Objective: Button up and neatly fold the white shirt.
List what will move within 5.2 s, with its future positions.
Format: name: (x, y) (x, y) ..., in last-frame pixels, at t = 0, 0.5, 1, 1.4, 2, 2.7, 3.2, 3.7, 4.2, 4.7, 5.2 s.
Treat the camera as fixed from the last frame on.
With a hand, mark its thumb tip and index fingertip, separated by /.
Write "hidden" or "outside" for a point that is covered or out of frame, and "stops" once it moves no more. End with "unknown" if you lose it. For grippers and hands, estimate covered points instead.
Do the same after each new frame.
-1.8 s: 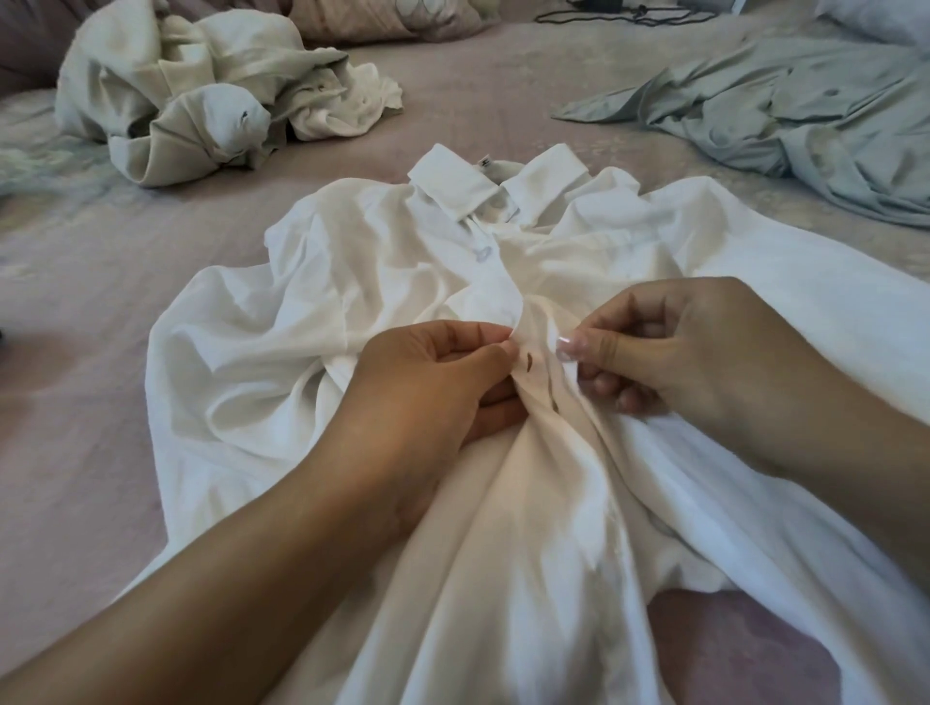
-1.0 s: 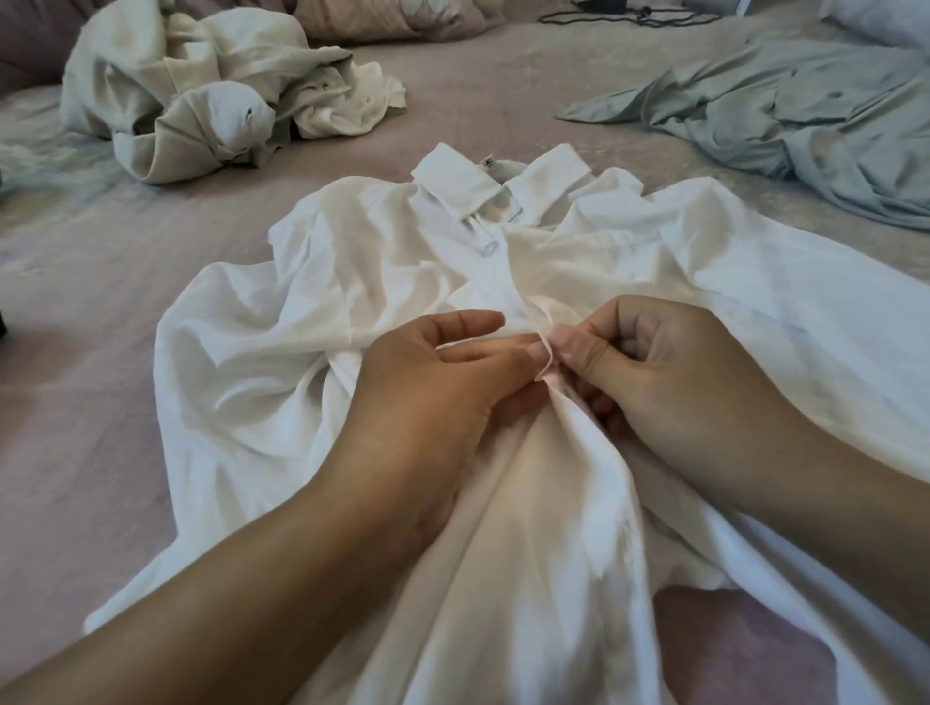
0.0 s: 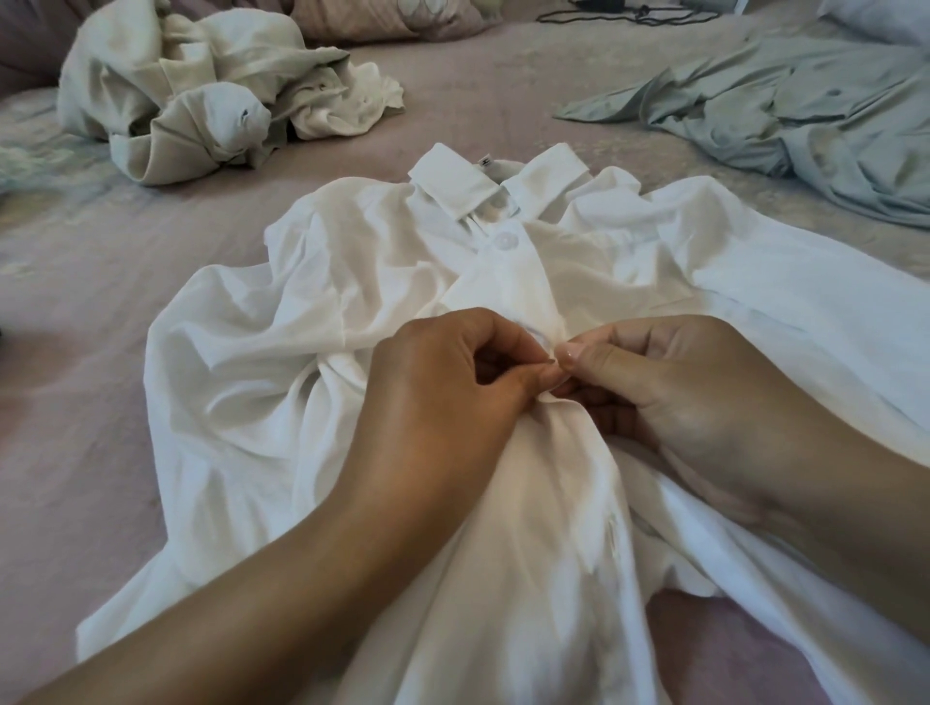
white button-up shirt: (541, 422) (545, 423) (546, 422) (588, 450) (571, 476) (548, 424) (572, 428) (584, 437) (577, 464) stops
left hand: (572, 368)/(565, 369) (568, 353)/(565, 371) (539, 319)/(544, 330) (790, 559)/(616, 567) (584, 544)/(551, 586) (552, 361)/(550, 383) (568, 389)/(594, 415) (608, 417)/(592, 423) (596, 425)/(587, 424) (601, 418)/(597, 419) (602, 405)/(593, 420)
right hand: (554, 353)/(542, 392) (560, 346)/(567, 354) (555, 324)/(559, 292) (694, 566)/(661, 515) (622, 536)/(642, 539) (588, 366)/(580, 387) (593, 377)/(601, 411) (602, 406)/(584, 441) (583, 408)/(565, 440) (588, 399)/(581, 446) (594, 388)/(578, 430)

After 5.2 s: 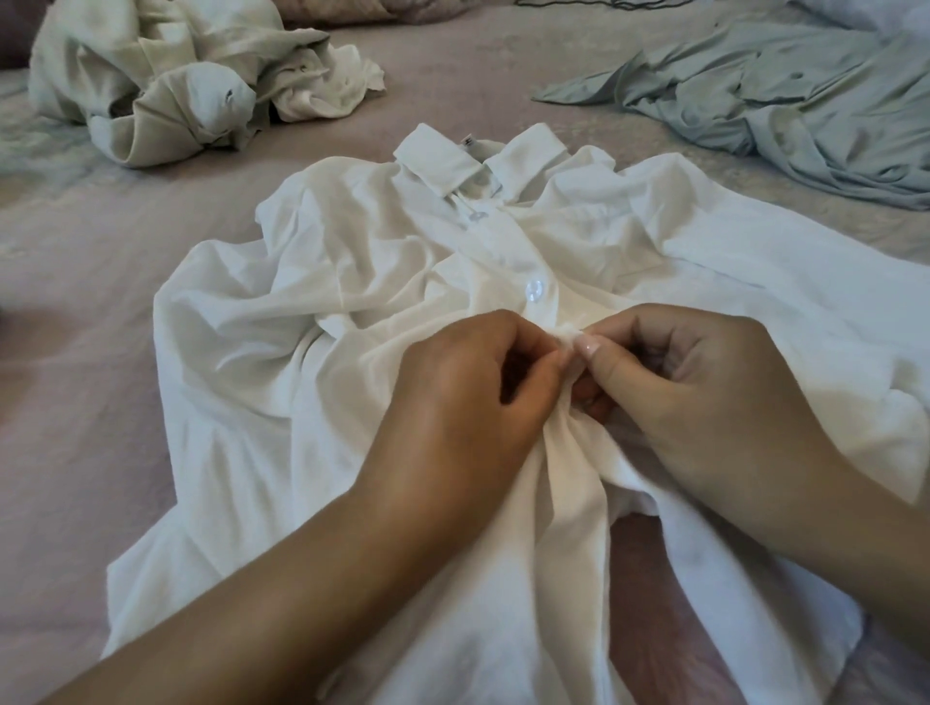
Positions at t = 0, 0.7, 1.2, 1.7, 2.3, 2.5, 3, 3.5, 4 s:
white button-up shirt: (559, 414) (565, 396) (559, 395) (534, 357) (503, 325) (504, 330) (502, 57) hidden hidden
left hand: (580, 348)/(572, 363) (560, 324)/(570, 345) (558, 348)/(561, 371) (450, 178)/(447, 172) (425, 140)/(415, 147) (434, 176)/(408, 161) outside unknown
right hand: (572, 335)/(559, 369) (574, 326)/(565, 345) (578, 337)/(559, 345) (546, 213)/(545, 223) (503, 166)/(493, 169) (529, 150)/(543, 142) outside unknown

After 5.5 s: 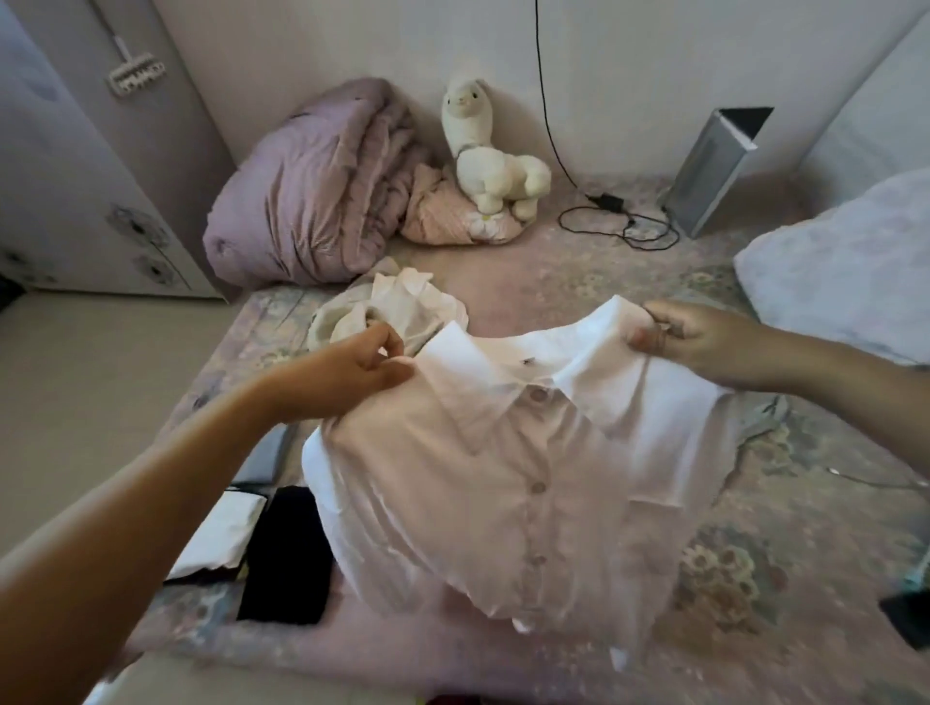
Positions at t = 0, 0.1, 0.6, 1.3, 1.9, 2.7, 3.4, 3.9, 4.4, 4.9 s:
white button-up shirt: (535, 501) (519, 484) (491, 477) (492, 461) (496, 472) (498, 472) (501, 479) (532, 472) (501, 480) (498, 478)
left hand: (421, 369)/(400, 366) (418, 365)/(402, 359) (453, 371)/(443, 369) (451, 379)/(451, 365) (505, 424)/(504, 405) (562, 543)/(562, 520) (661, 529)/(656, 534) (659, 544)/(642, 526) (608, 622)/(585, 561) (531, 676)/(536, 595)
right hand: (624, 331)/(631, 347) (602, 329)/(615, 344) (540, 366)/(551, 361) (520, 377)/(527, 365) (528, 428)/(530, 407) (643, 467)/(651, 459) (677, 515)/(676, 511) (788, 481)/(787, 482) (721, 486)/(726, 462) (570, 592)/(581, 590)

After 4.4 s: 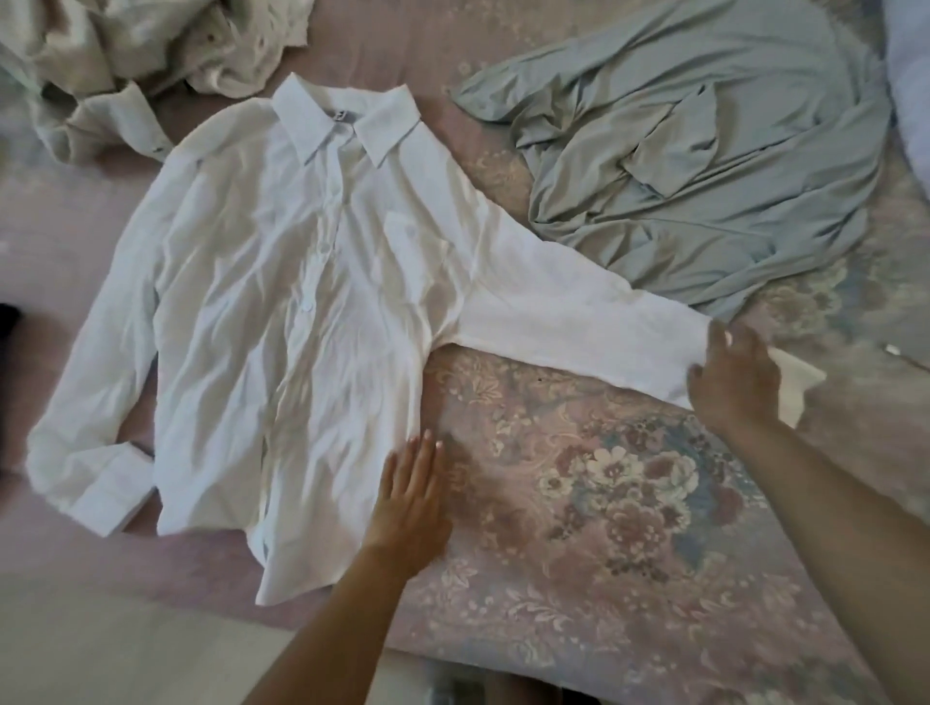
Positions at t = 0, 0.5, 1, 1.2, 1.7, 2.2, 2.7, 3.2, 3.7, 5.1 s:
white button-up shirt: (305, 320) (305, 314) (301, 319) (293, 319) (278, 328) (288, 348) (294, 345) (299, 360) (301, 366) (281, 381)
left hand: (443, 546)/(433, 456) (304, 611)/(329, 507) (205, 533)/(185, 450) (208, 505)/(183, 475) (111, 478)/(111, 474) (132, 569)/(122, 533) (147, 558)/(163, 513) (159, 593)/(170, 568) (300, 630)/(312, 581) (124, 581)/(134, 539)
right hand: (694, 365)/(720, 324) (389, 505)/(416, 495) (449, 471)/(473, 479) (407, 486)/(418, 480) (410, 478)/(435, 492) (424, 581)/(428, 576) (409, 555)/(420, 522) (468, 594)/(480, 560) (458, 599)/(462, 582) (239, 601)/(220, 574)

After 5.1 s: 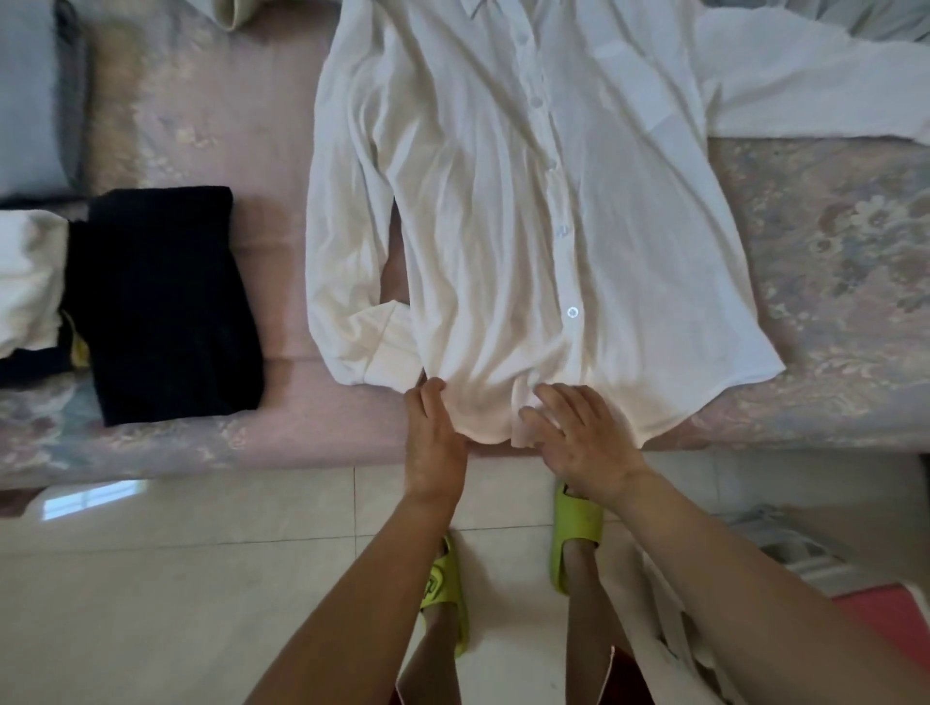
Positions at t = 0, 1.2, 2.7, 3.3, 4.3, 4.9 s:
white button-up shirt: (552, 189) (536, 160) (299, 9) outside (534, 143) (539, 177)
left hand: (442, 433)/(443, 385) (204, 328)/(183, 318) outside outside (590, 113)/(581, 104) (456, 169)/(445, 112)
right hand: (548, 433)/(536, 401) (471, 392)/(463, 348) outside outside (665, 223)/(672, 228) (742, 212)/(742, 217)

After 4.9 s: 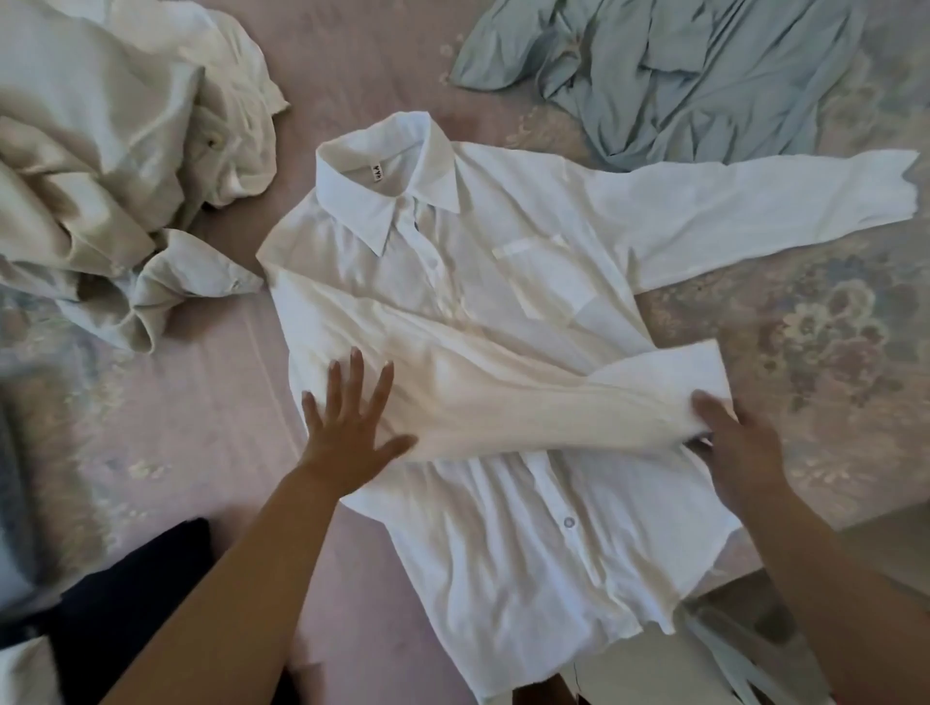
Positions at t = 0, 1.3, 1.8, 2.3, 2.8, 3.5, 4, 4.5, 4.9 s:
white button-up shirt: (494, 385) (501, 381) (486, 385) (507, 411) (507, 451) (502, 416) (502, 416) (498, 397) (487, 406)
left hand: (419, 433)/(388, 364) (328, 266)/(307, 264) (408, 489)/(391, 437) (458, 633)/(446, 621) (448, 701)/outside (522, 471)/(505, 421) (589, 414)/(542, 379) (691, 362)/(655, 334) (702, 346)/(668, 312)
right hand: (693, 400)/(692, 393) (697, 420)/(699, 434) (531, 523)/(531, 481) (522, 691)/(473, 597) outside/(462, 659) (569, 484)/(585, 428) (666, 379)/(643, 355) (879, 186)/(907, 167) (869, 184)/(895, 200)

